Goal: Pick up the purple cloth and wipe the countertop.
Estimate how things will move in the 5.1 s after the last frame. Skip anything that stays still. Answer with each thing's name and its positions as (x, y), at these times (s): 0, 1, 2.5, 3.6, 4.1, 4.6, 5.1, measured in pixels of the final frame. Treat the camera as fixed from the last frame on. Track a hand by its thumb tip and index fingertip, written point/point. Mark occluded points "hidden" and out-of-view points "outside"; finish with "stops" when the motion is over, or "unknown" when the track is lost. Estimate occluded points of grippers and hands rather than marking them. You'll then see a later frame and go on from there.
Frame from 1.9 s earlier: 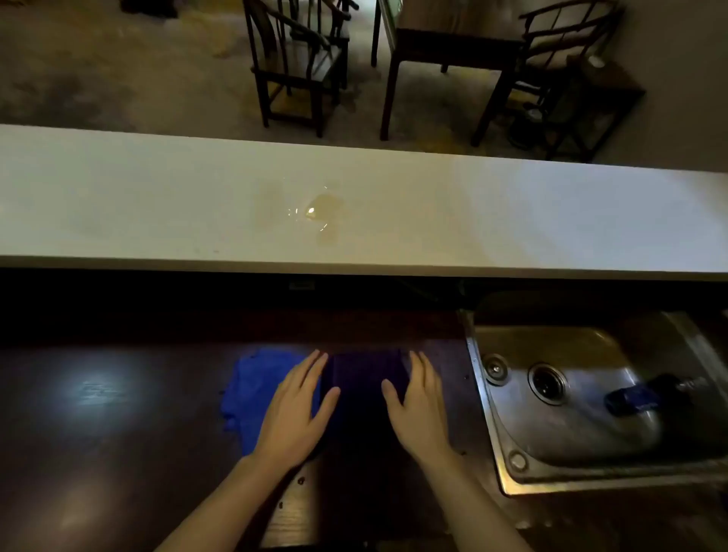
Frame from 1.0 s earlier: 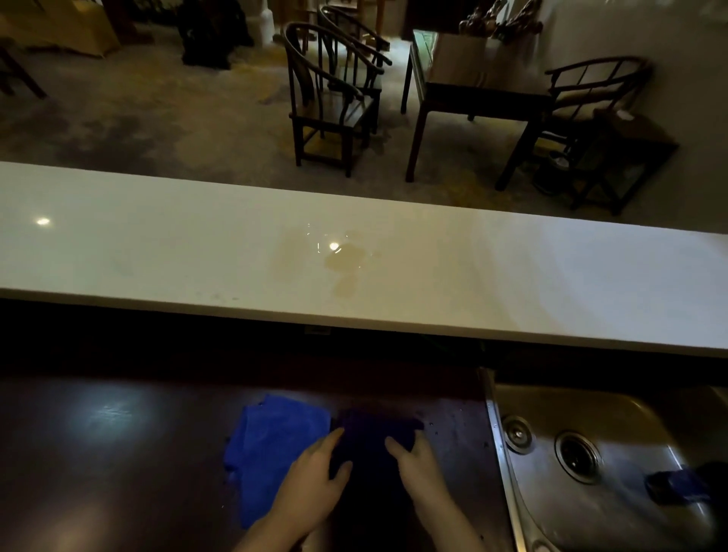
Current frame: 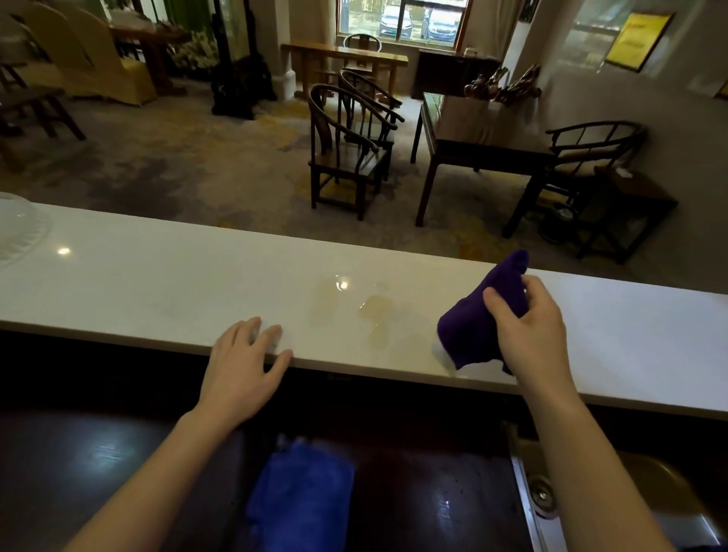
purple cloth: (480, 319) (372, 326) (445, 299) (305, 308) (398, 322) (428, 304) (428, 291)
left hand: (287, 352)/(276, 330) (287, 356)/(268, 331) (274, 360)/(255, 331) (274, 359)/(251, 327) (274, 359)/(250, 335) (273, 359)/(250, 336) (282, 350)/(265, 319)
right hand: (481, 293)/(497, 273) (342, 334)/(357, 304) (417, 293)/(425, 281) (278, 328)/(275, 310) (374, 339)/(372, 316) (387, 305)/(403, 291) (440, 262)/(437, 252)

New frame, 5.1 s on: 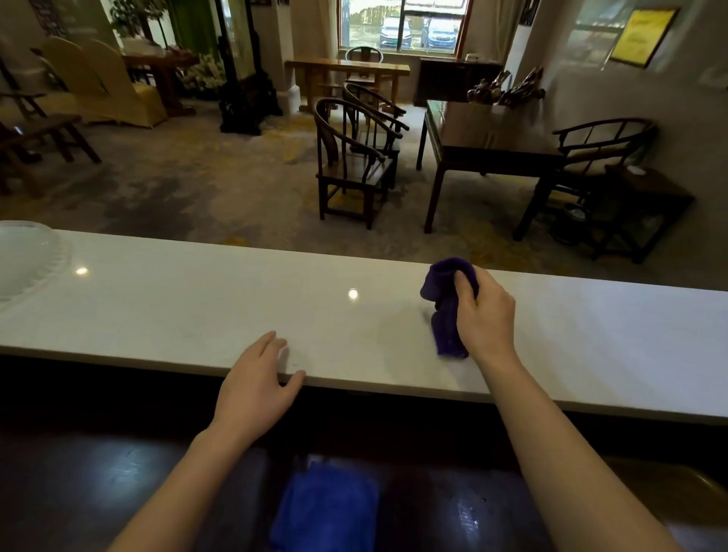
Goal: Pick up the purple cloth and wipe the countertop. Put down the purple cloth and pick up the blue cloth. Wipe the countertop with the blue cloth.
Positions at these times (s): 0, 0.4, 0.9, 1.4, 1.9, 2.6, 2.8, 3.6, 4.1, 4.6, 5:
purple cloth: (448, 305) (428, 345) (473, 481) outside outside (432, 551) stops
blue cloth: (326, 510) (326, 510) (326, 510) (326, 510) (326, 510) (326, 510) (329, 536) (333, 511) (354, 443) (443, 362) (528, 311)
left hand: (302, 370)/(283, 338) (376, 307)/(386, 313) (406, 365)/(405, 374) (413, 488)/(401, 485) (404, 514)/(399, 486) (297, 500)/(276, 481) (308, 505)/(285, 486) (299, 495)/(297, 483) (318, 405)/(320, 384) (297, 366)/(285, 340) (291, 385)/(282, 360)
right hand: (459, 275)/(455, 265) (451, 289)/(431, 289) (466, 379)/(453, 370) (473, 511)/(469, 512) (468, 531)/(471, 536) (374, 507)/(387, 489) (351, 510)/(374, 496) (352, 493)/(356, 479) (373, 414)/(355, 399) (474, 338)/(455, 326) (529, 324)/(533, 302)

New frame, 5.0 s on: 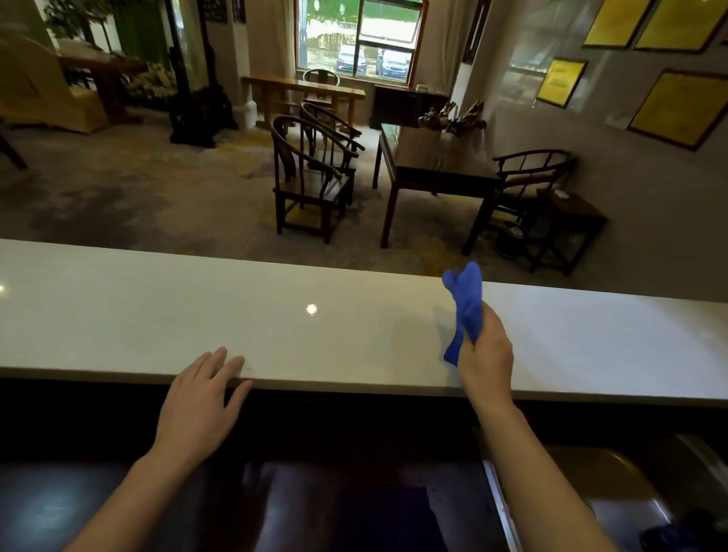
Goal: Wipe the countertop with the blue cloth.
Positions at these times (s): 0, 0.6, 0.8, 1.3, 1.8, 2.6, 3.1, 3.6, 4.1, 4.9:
blue cloth: (464, 310) (397, 347) (334, 347) (278, 341) (389, 312) (363, 282) (263, 312) (351, 325) (393, 340) (309, 370)
left hand: (245, 388)/(236, 365) (234, 384)/(235, 366) (232, 383)/(230, 366) (225, 397)/(215, 362) (234, 378)/(225, 367) (229, 377)/(227, 367) (233, 381)/(227, 369) (243, 385)/(227, 369) (246, 386)/(228, 364) (267, 337)/(271, 325)
right hand: (464, 320)/(467, 301) (364, 361)/(381, 330) (299, 379)/(309, 337) (263, 381)/(259, 338) (393, 340)/(387, 308) (342, 301)/(350, 282) (247, 352)/(250, 323) (349, 359)/(345, 328) (367, 356)/(377, 326) (345, 323)/(317, 321)

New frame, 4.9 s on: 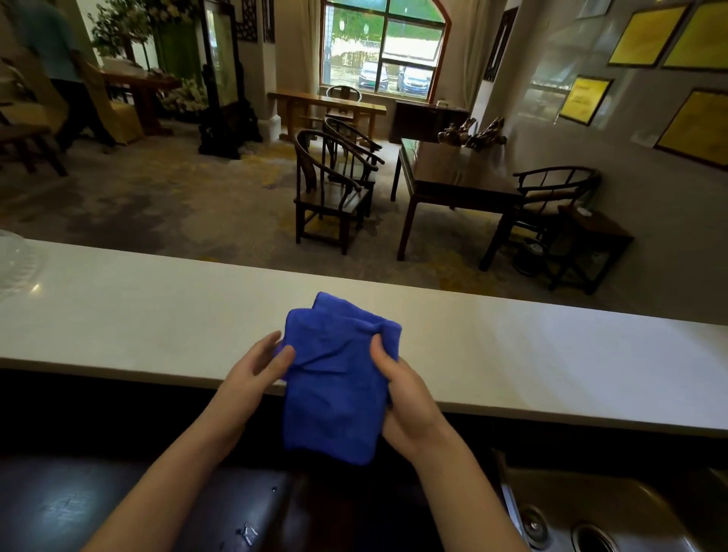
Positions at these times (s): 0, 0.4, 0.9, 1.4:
blue cloth: (339, 379) (350, 428) (326, 531) outside
left hand: (294, 346)/(296, 334) (325, 395)/(324, 385) (299, 490)/(301, 491) (292, 519)/(286, 533)
right hand: (370, 335)/(342, 332) (378, 379)/(374, 364) (366, 478)/(365, 474) (347, 526)/(348, 521)

